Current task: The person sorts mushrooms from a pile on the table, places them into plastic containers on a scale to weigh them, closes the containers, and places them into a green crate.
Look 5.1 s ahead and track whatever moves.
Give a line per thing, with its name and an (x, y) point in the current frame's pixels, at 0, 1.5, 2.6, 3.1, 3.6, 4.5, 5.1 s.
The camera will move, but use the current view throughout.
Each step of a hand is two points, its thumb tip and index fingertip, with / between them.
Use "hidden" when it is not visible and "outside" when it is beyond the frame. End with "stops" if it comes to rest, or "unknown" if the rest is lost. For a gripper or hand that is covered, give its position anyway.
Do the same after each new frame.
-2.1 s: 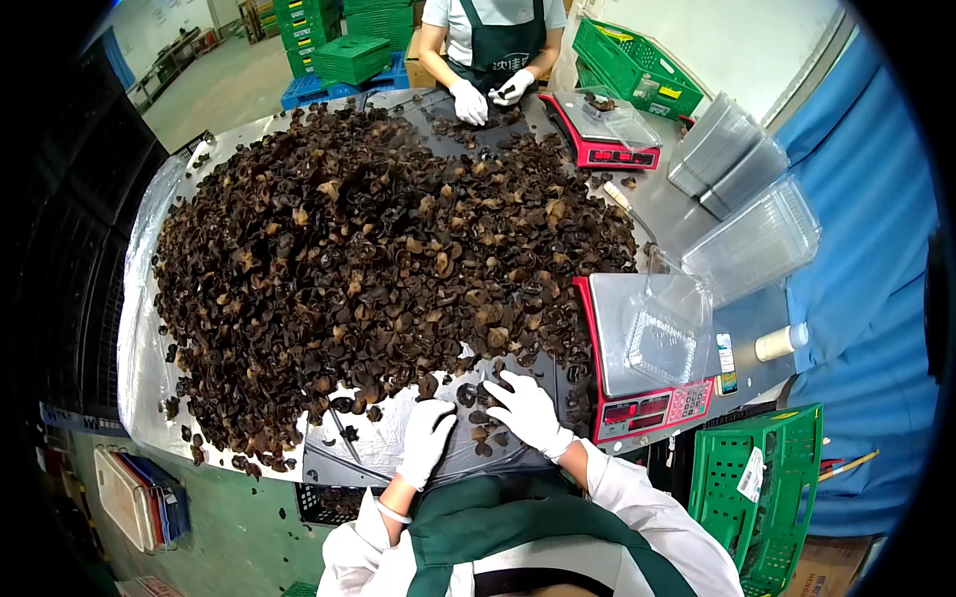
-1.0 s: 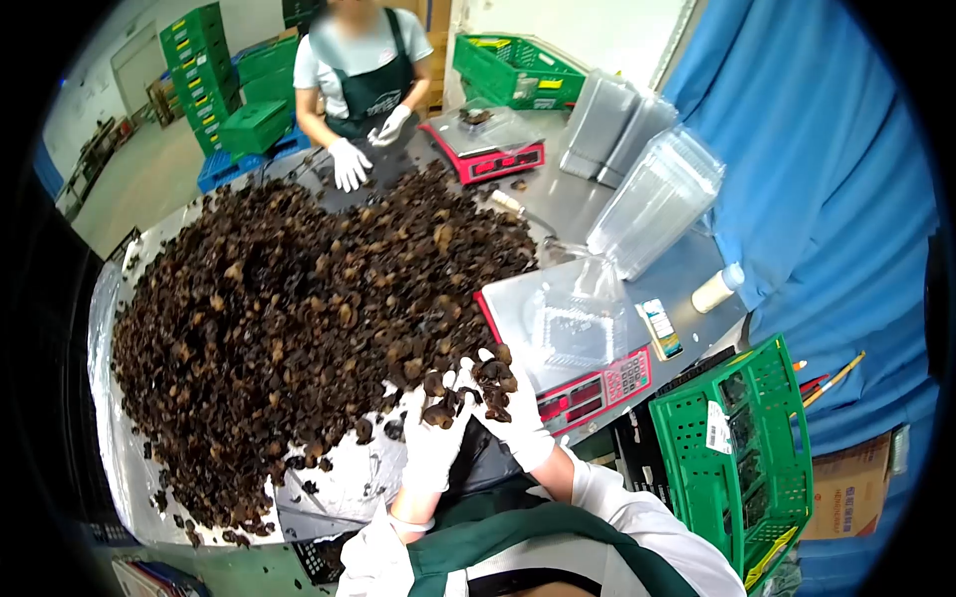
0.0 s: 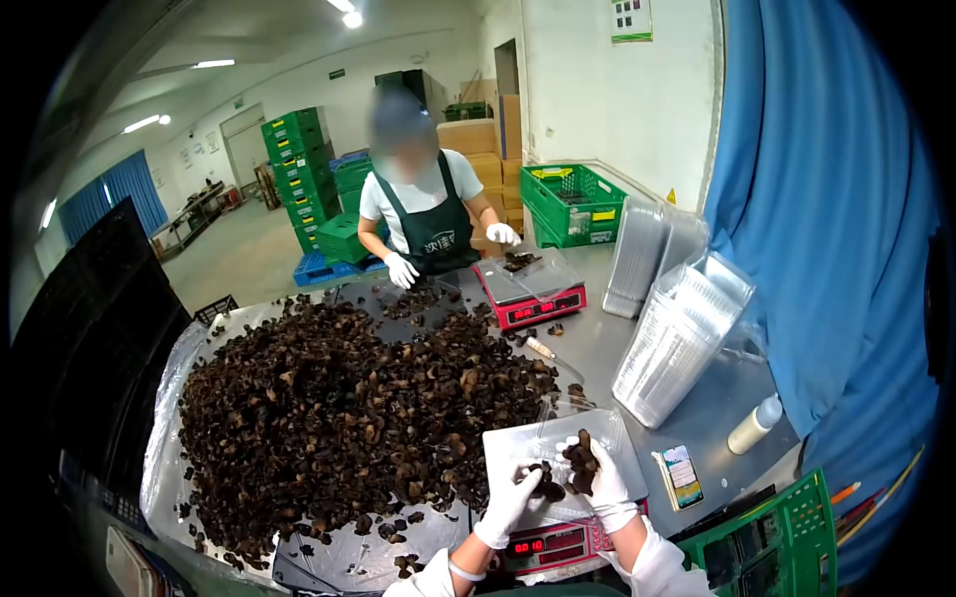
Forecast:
handful of dark mushrooms: (568, 469) (578, 485) stops
handful of dark mushrooms: hidden (359, 515) (399, 548) (394, 558) (396, 566) (393, 542) (491, 501)
left hand: (539, 472)/(539, 467) (348, 532)/(345, 521) (375, 570)/(354, 535) (372, 571)/(369, 557) (383, 575)/(383, 553) (362, 519)/(377, 520) (415, 477)/(449, 465)
right hand: (596, 444)/(573, 444) (369, 534)/(357, 515) (412, 582)/(415, 535) (396, 578)/(388, 548) (395, 573)/(386, 553) (410, 552)/(405, 537) (531, 485)/(519, 479)

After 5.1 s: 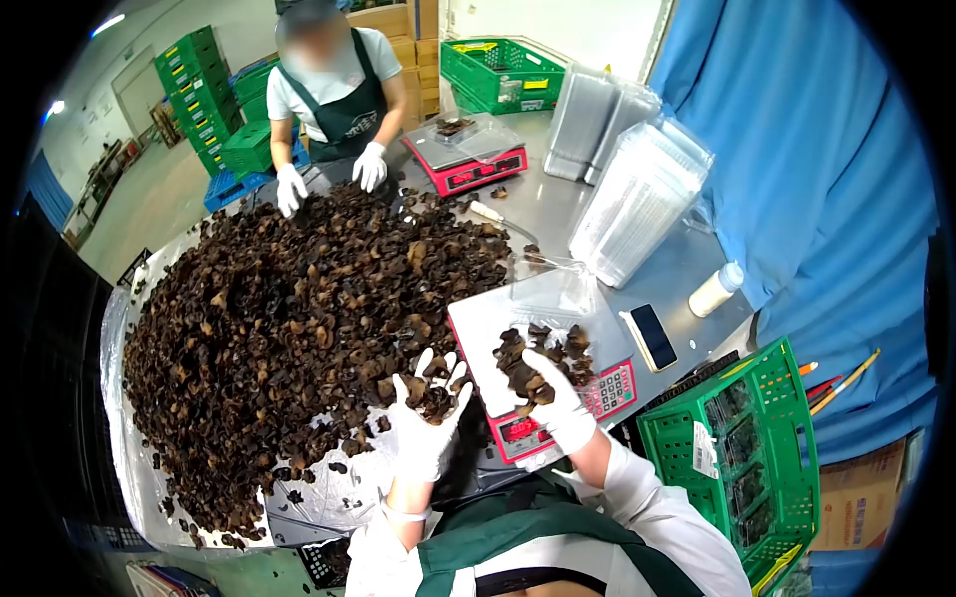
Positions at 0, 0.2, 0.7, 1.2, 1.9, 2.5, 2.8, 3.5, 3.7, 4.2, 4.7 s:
handful of dark mushrooms: (481, 382) (519, 355) (547, 349) (547, 349) (547, 349) (547, 349) (547, 349) (547, 349) (547, 349) (547, 349) hidden
handful of dark mushrooms: hidden hidden hidden hidden hidden (346, 453) (365, 436) (349, 458) (342, 455) (410, 434) (530, 344)
left hand: (392, 373)/(426, 350) (435, 340)/(470, 324) (499, 331)/(505, 317) (417, 412)/(406, 391) (294, 509)/(282, 499) (342, 503)/(329, 488) (286, 493)/(284, 481) (294, 459)/(302, 455) (319, 464)/(317, 451) (362, 432)/(372, 410) (503, 364)/(496, 341)
right hand: (527, 354)/(510, 350) (568, 318)/(559, 310) (590, 320)/(585, 303) (580, 345)/(581, 330) (413, 414)/(405, 391) (350, 450)/(340, 438) (363, 419)/(355, 426) (346, 436)/(333, 447) (344, 457)/(337, 437) (437, 408)/(408, 413) (559, 333)/(559, 325)

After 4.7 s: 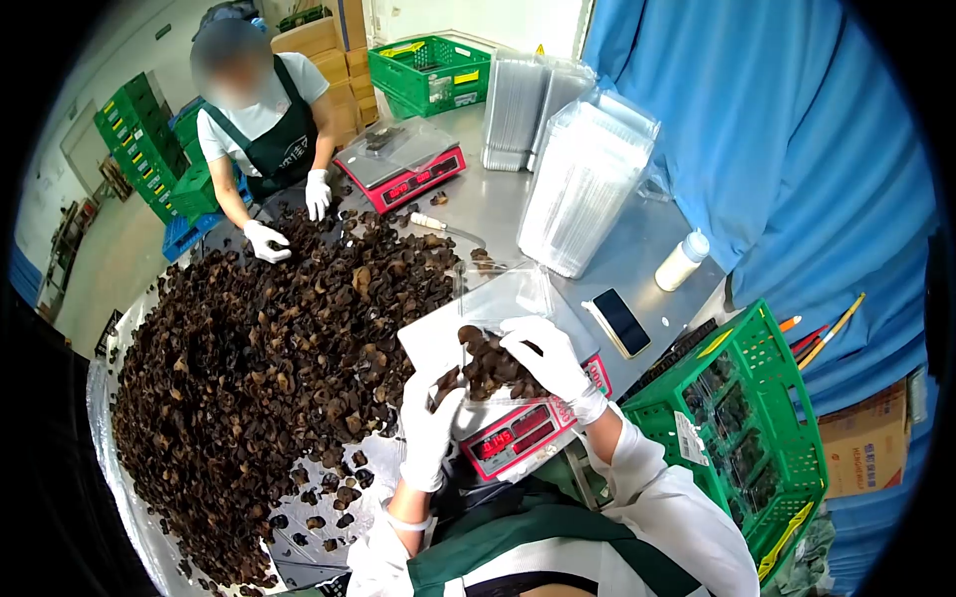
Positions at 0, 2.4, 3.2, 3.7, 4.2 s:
clear plastic clamshell container: (500, 352) (565, 350) (812, 490) (758, 533) (703, 543)
left hand: (457, 391)/(445, 368) (530, 393)/(521, 365) (703, 428)/(700, 419) (673, 399)/(673, 392) (632, 382)/(633, 375)
right hand: (509, 349)/(508, 340) (624, 401)/(619, 405) (821, 505)/(824, 505) (789, 526)/(790, 525) (741, 538)/(741, 538)

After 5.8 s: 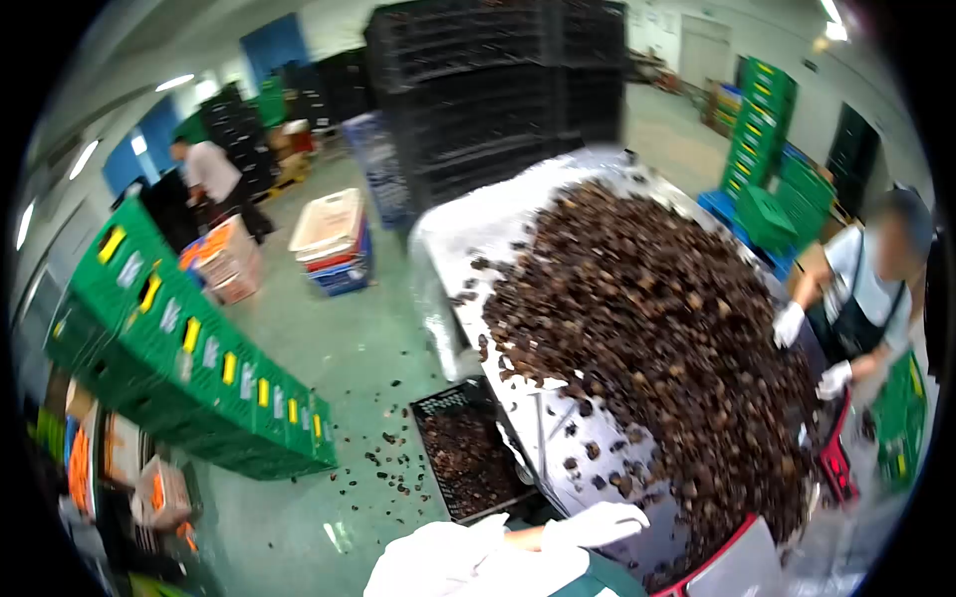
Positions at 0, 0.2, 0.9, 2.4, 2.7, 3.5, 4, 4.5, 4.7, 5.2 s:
handful of dark mushrooms: hidden (632, 478) (632, 478) (644, 495) (640, 502) (604, 501) (603, 502) (615, 499) (629, 504) (644, 507)

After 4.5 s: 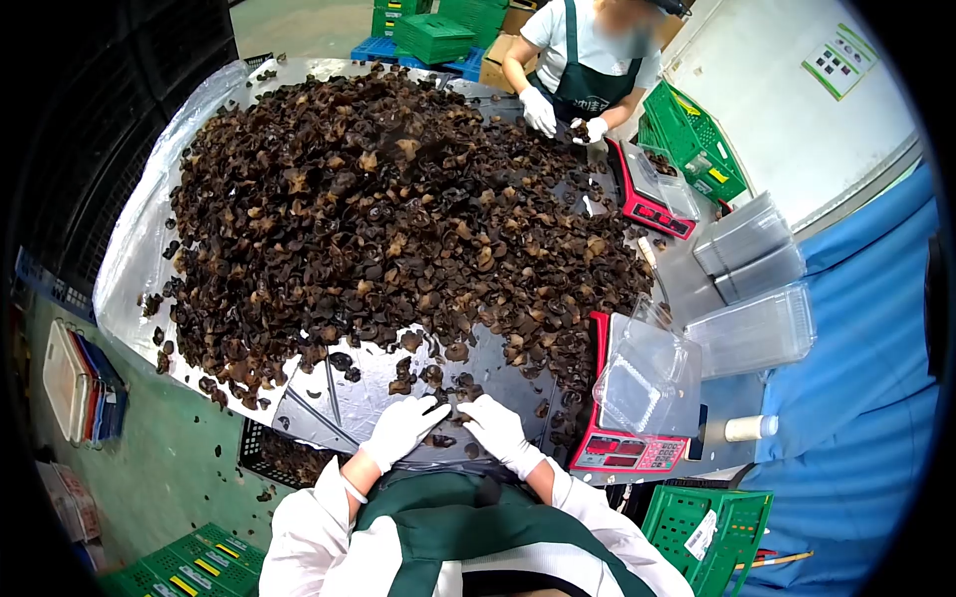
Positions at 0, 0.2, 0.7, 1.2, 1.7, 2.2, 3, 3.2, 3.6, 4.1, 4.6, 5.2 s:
handful of dark mushrooms: (453, 409) (470, 405) (488, 406) (641, 391) (644, 397) (648, 405) (637, 396) stops
small handful of dark mushrooms: hidden hidden hidden hidden hidden hidden hidden (463, 381) (513, 410) (522, 446) (492, 423) (519, 419)
left hand: (434, 426)/(448, 406) (431, 398)/(435, 388) (440, 365)/(476, 372) (627, 355)/(644, 364) (644, 394)/(651, 378) (657, 408)/(644, 368) (349, 466)/(338, 441) (357, 417)/(353, 403) (410, 394)/(399, 377) (369, 410)/(375, 405) (439, 444)/(438, 434) (429, 391)/(435, 376)
right hand: (461, 429)/(459, 403) (480, 407)/(467, 400) (516, 407)/(503, 382) (663, 394)/(661, 379) (673, 392)/(680, 370) (687, 397)/(689, 390) (534, 417)/(531, 403) (472, 388)/(469, 370) (525, 396)/(509, 387) (510, 445)/(518, 436) (481, 422)/(490, 413) (531, 395)/(505, 390)

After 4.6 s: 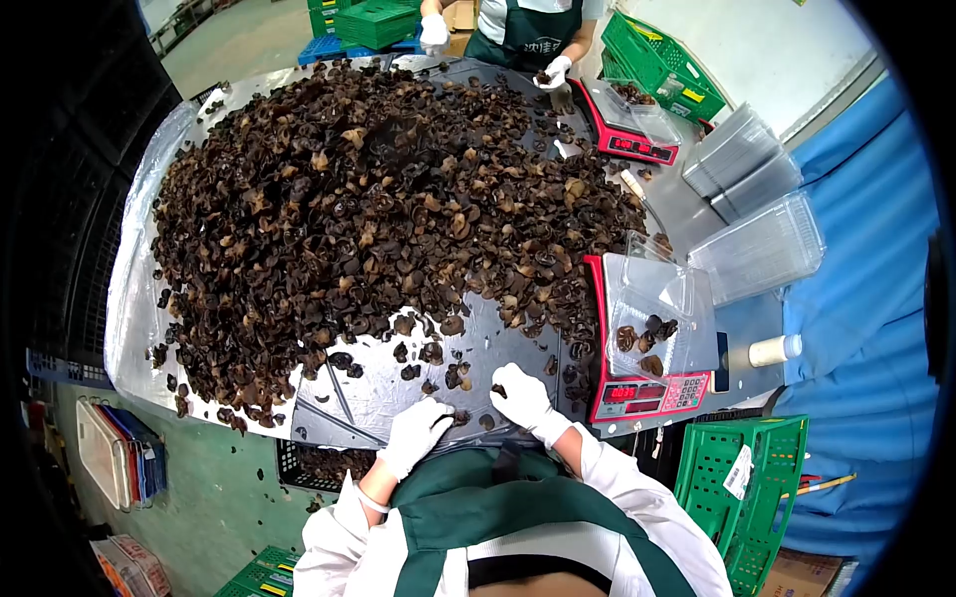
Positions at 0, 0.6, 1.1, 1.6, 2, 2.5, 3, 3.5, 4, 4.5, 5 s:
small handful of dark mushrooms: (500, 391) (522, 384) (647, 323) hidden hidden hidden hidden hidden hidden hidden hidden
left hand: (450, 423)/(447, 413) (423, 373)/(426, 357) (401, 357)/(396, 349) (416, 375)/(417, 361) (411, 357)/(407, 347) (446, 426)/(444, 418) (319, 414)/(317, 404) (328, 263)/(300, 248) (404, 287)/(388, 256) (471, 384)/(476, 354) (356, 407)/(355, 396)
right hand: (489, 392)/(497, 381) (530, 356)/(502, 357) (638, 314)/(638, 302) (447, 358)/(434, 350) (679, 319)/(674, 309) (462, 390)/(464, 363) (416, 354)/(410, 340) (397, 268)/(388, 233) (451, 302)/(448, 281) (521, 327)/(519, 307) (424, 432)/(410, 406)

